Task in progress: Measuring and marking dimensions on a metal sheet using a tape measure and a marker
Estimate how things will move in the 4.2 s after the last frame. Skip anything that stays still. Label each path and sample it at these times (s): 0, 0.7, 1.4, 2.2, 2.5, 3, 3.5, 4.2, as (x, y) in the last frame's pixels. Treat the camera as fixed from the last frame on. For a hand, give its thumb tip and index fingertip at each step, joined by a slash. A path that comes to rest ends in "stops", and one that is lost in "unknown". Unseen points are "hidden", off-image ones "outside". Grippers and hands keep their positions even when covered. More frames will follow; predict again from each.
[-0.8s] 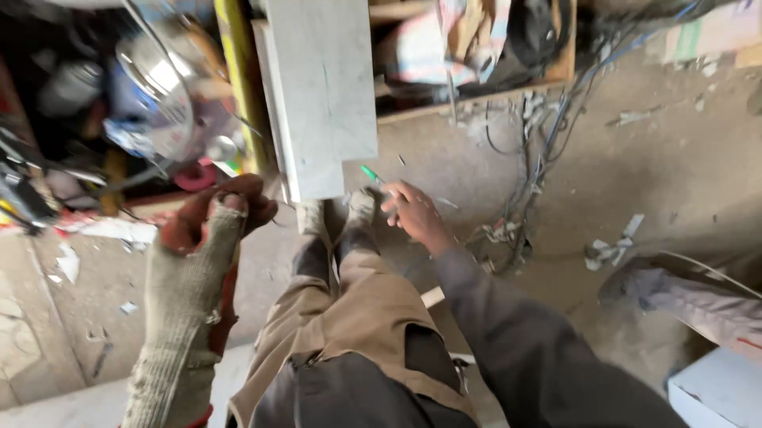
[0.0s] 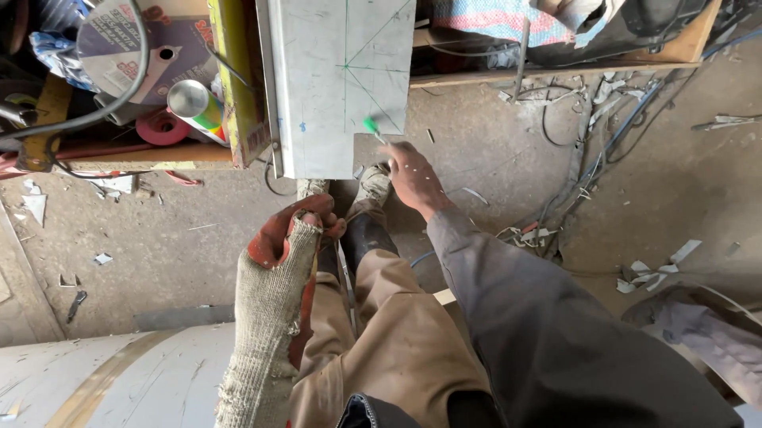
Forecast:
green-capped marker pen: (381, 138) (397, 99) (281, 147) outside outside outside outside hidden
left hand: (308, 214)/(325, 197) (321, 225)/(336, 211) (177, 136)/(187, 95) outside outside outside outside outside
right hand: (393, 157)/(380, 145) (412, 121)/(396, 118) (328, 161)/(319, 148) (17, 216)/(16, 206) outside outside outside outside

